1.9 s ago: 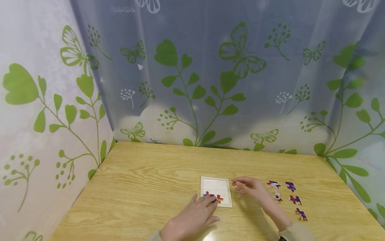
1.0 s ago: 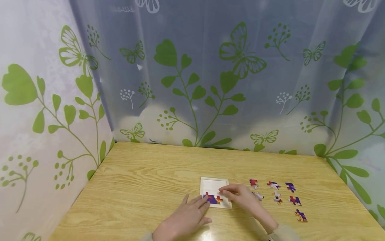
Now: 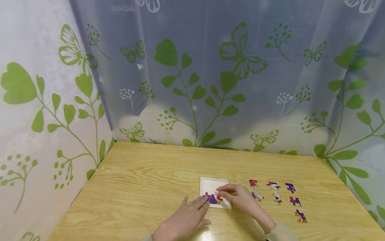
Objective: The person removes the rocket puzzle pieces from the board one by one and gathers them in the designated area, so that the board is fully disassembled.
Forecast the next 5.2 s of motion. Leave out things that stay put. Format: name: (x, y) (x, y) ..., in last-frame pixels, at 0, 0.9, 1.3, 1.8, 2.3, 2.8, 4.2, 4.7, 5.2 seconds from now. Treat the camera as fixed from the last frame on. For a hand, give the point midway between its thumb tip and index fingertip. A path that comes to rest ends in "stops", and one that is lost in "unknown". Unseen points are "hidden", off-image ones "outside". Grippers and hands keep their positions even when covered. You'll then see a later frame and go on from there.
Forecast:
purple and orange puzzle piece: (215, 199) (215, 197) (224, 191) (237, 193) (256, 195) (272, 199) (281, 214) stops
right hand: (217, 188) (216, 191) (223, 184) (235, 186) (253, 188) (270, 193) (280, 201) (274, 189) (259, 181)

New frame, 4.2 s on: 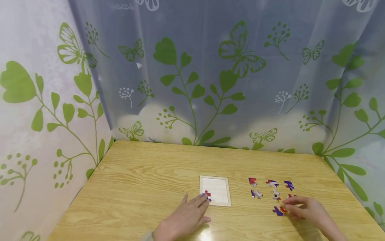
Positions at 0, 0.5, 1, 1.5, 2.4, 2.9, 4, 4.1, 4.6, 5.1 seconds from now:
blue and red corner puzzle piece: (207, 196) (207, 196) (207, 196) (207, 196) (207, 196) (207, 196) (206, 196) (206, 196) (208, 194) (214, 187)
right hand: (279, 199) (273, 187) (258, 179) (240, 174) (216, 179) (208, 184) (205, 185) (205, 186) (207, 185) (213, 179)

